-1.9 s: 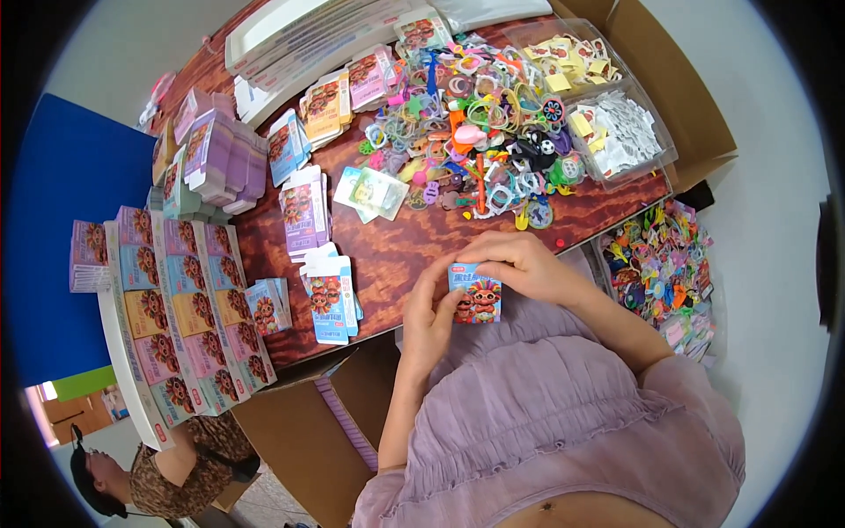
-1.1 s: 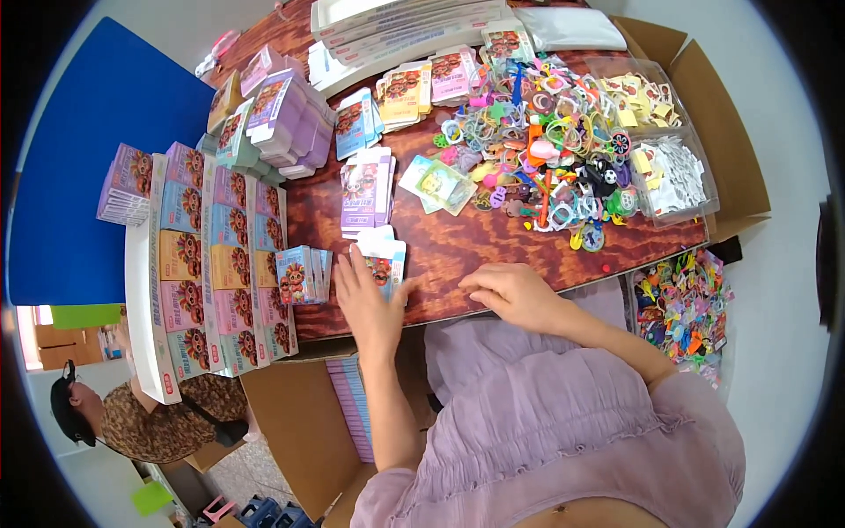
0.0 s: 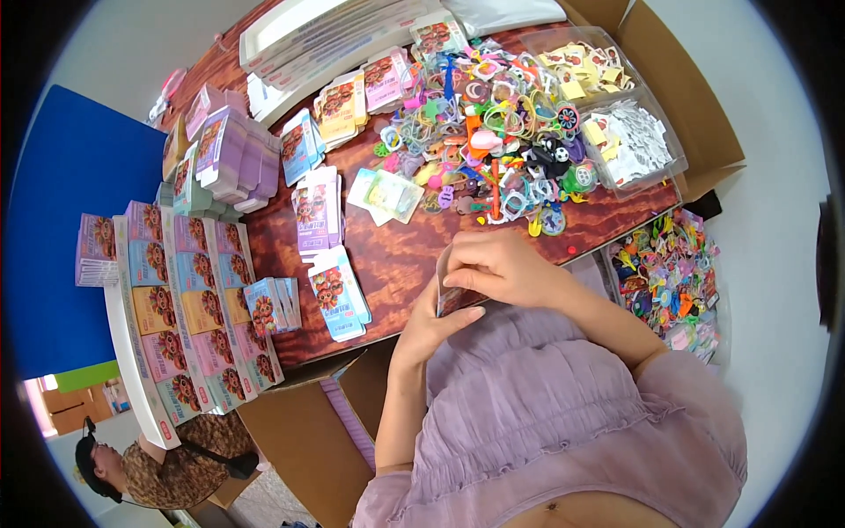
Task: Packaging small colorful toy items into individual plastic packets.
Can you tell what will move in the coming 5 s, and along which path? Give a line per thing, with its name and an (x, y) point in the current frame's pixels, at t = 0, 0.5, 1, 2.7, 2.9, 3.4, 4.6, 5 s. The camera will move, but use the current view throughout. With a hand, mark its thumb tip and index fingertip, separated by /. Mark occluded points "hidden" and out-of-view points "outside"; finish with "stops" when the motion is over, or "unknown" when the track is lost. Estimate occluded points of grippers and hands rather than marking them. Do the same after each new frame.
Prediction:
blue cartoon toy box: (453, 290) (455, 292) (462, 285) (407, 280) (402, 283) (417, 280) (442, 268) (442, 268)
yellow-green card: (393, 194) (393, 194) (393, 194) (384, 206) (401, 194) (434, 244) hidden hidden
left hand: (477, 310)/(465, 267) (438, 283)/(446, 263) (444, 295)/(428, 262) (420, 304)/(378, 269) (420, 306)/(377, 275) (429, 300)/(390, 266) (446, 296)/(413, 256) (445, 296)/(413, 256)
right hand: (456, 282)/(453, 271) (459, 259)/(450, 254) (475, 263)/(469, 248) (404, 207)/(384, 173) (422, 187)/(417, 176) (455, 238)/(448, 230) (531, 196)/(533, 186) (537, 200)/(527, 192)

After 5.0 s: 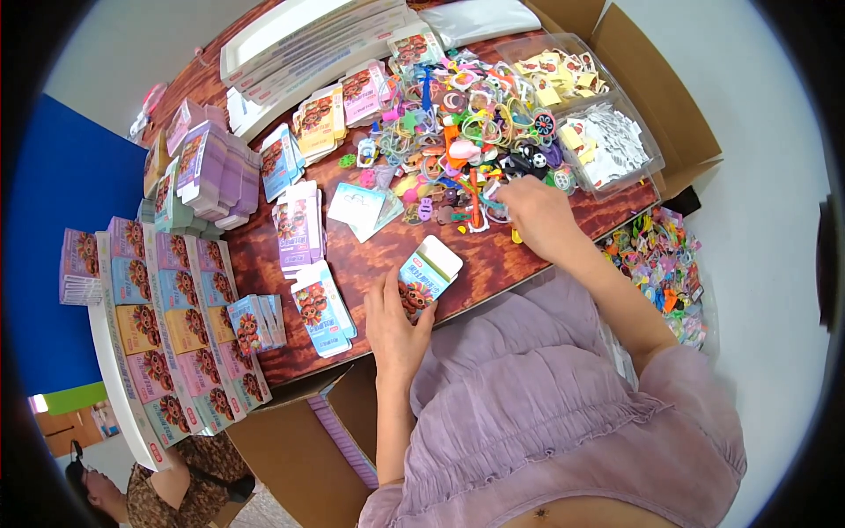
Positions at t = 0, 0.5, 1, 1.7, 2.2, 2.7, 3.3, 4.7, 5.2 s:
blue cartoon toy box: (425, 279) (444, 267) (445, 273) (457, 277) (460, 269) (462, 266) (458, 267) (445, 277) (462, 275)
white and teal toy bracelet: (495, 197) (500, 183) (467, 224) hidden hidden hidden hidden hidden hidden
left hand: (430, 307)/(395, 268) (450, 297)/(414, 258) (454, 297)/(418, 258) (468, 298)/(436, 257) (469, 292)/(437, 252) (470, 288)/(443, 246) (467, 291)/(437, 247) (463, 292)/(420, 260) (459, 292)/(422, 252)
right hand: (516, 206)/(506, 199) (506, 170)/(496, 166) (475, 245)/(465, 231) (476, 256)/(472, 241) (507, 235)/(500, 225) (592, 164)/(603, 155) (598, 152)/(595, 147) (460, 255)/(446, 229) (480, 250)/(475, 240)

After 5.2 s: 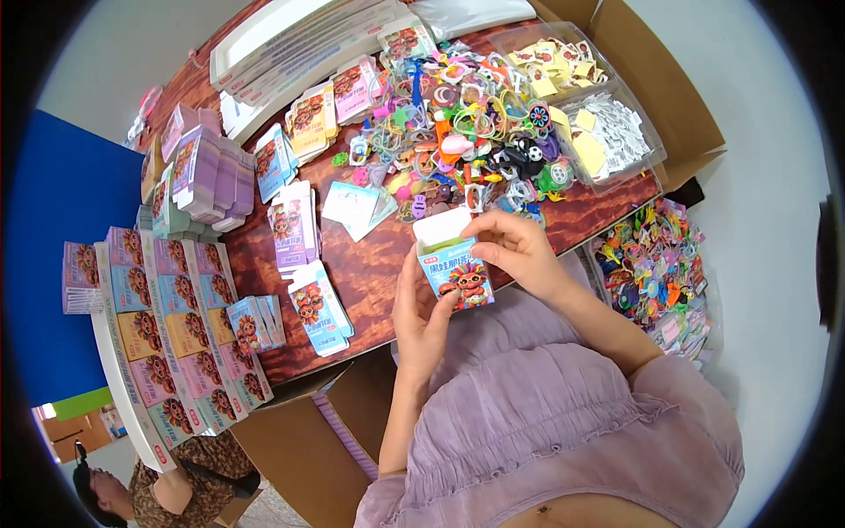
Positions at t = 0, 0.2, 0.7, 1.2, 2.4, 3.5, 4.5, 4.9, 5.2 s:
blue cartoon toy box: (457, 273) (465, 286) (467, 286) (469, 296) (277, 319) stops
blue cartoon toy box: (316, 312) (316, 312) (316, 312) (316, 312) (314, 296) (429, 298) (448, 303) (460, 308) (455, 316)
left hand: (455, 290)/(416, 249) (457, 300)/(434, 255) (452, 294)/(427, 259) (453, 301)/(444, 266) (338, 298)/(285, 287) (463, 313)/(453, 293) (434, 309)/(399, 279) (448, 309)/(404, 268) (440, 312)/(420, 274)
right hand: (475, 247)/(470, 237) (478, 261)/(467, 251) (468, 262)/(469, 257) (483, 275)/(473, 267) (432, 304)/(427, 296) (442, 299)/(433, 286) (447, 281)/(443, 271) (449, 268)/(455, 269) (463, 287)/(459, 283)

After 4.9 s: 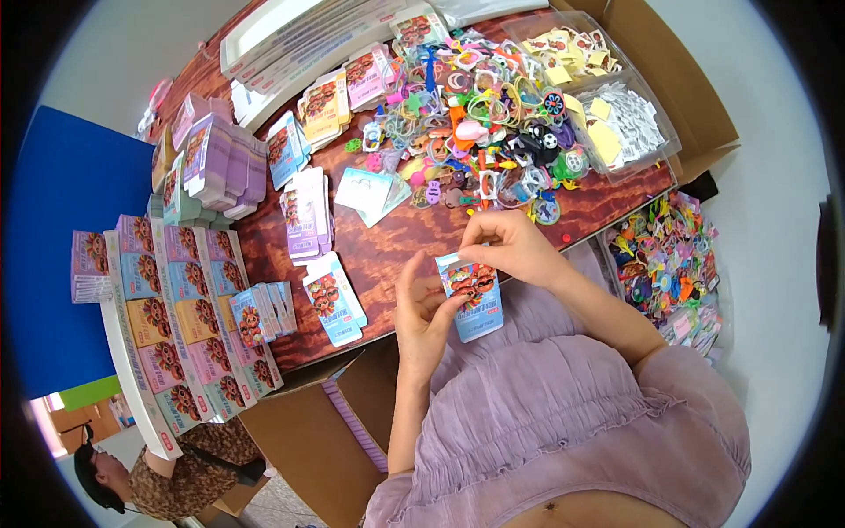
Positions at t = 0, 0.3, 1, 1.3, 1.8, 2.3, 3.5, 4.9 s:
blue cartoon toy box: (473, 296) (467, 303) (386, 276) (391, 274) (391, 267) (405, 277) (425, 268) (424, 292)
white and blue card: (363, 190) (363, 190) (363, 190) (386, 216) (421, 256) (425, 220) hidden hidden
left hand: (461, 297)/(417, 254) (453, 299)/(433, 261) (409, 296)/(369, 267) (412, 292)/(365, 268) (410, 292)/(369, 261) (422, 292)/(381, 257) (434, 291)/(397, 252) (434, 306)/(392, 274)
right hand: (462, 255)/(468, 256) (477, 274)/(473, 270) (352, 184)/(345, 171) (351, 175)/(346, 171) (436, 238)/(435, 230) (453, 213)/(460, 205) (483, 94)/(484, 101) (501, 280)/(501, 272)

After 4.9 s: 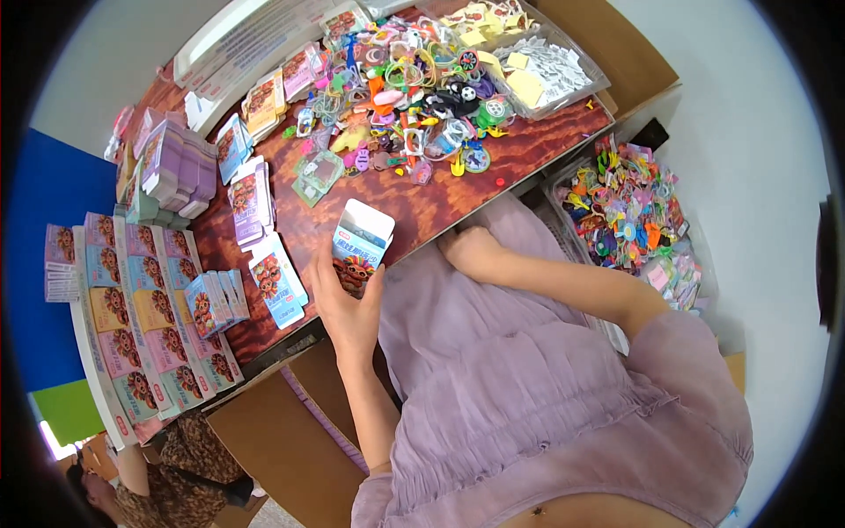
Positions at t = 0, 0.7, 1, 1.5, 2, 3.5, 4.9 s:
blue cartoon toy box: (358, 251) (387, 270) (383, 264) (375, 253) (378, 228) (361, 259) (381, 228)
translucent bluish toy bracelet: hidden (417, 253) (398, 243) (366, 225) (384, 180) hidden hidden
left hand: (376, 271)/(328, 239) (405, 288)/(361, 249) (399, 281)/(353, 246) (396, 268)/(344, 240) (401, 248)/(352, 218) (389, 276)/(337, 244) (407, 251)/(361, 215)
right hand: (453, 250)/(452, 244) (381, 236)/(383, 239) (377, 242)/(386, 232) (353, 206)/(349, 195) (395, 196)/(382, 179) (538, 85)/(544, 83) (566, 64)/(565, 59)

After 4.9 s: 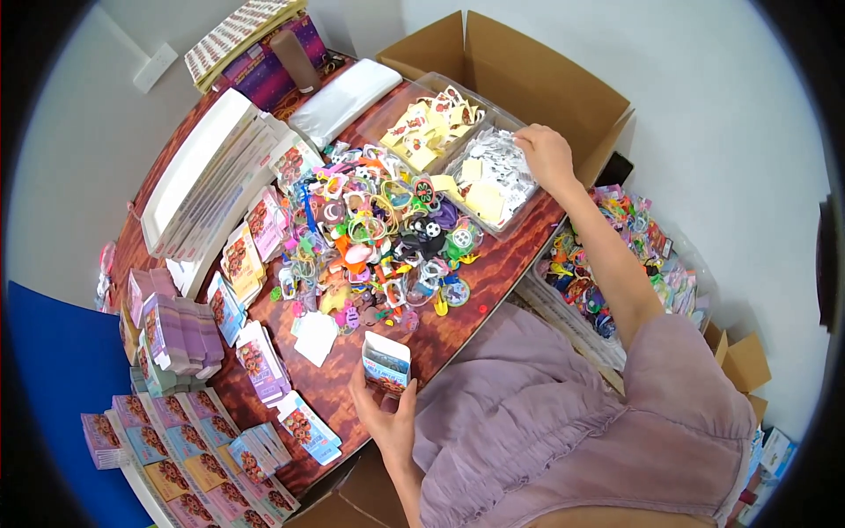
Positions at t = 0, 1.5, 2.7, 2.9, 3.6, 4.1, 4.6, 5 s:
blue cartoon toy box: (385, 366) (380, 373) (387, 357) (390, 352) (374, 371) (382, 361) (381, 384) (366, 383)
yellow-backed sticker: hidden (487, 177) (483, 200) (466, 249) (515, 178) (406, 331) hidden hidden
left hand: (414, 385)/(365, 363) (405, 392)/(356, 370) (406, 376)/(360, 353) (422, 349)/(380, 328) (470, 197)/(458, 183) (401, 383)/(353, 369) (408, 385)/(355, 386) (408, 374)/(351, 383)
right hand: (517, 144)/(515, 137) (487, 160)/(483, 156) (490, 188)/(491, 184) (471, 240)/(471, 235) (517, 173)/(516, 170) (404, 326)/(396, 312) (383, 370)/(372, 360) (383, 372)/(368, 361)

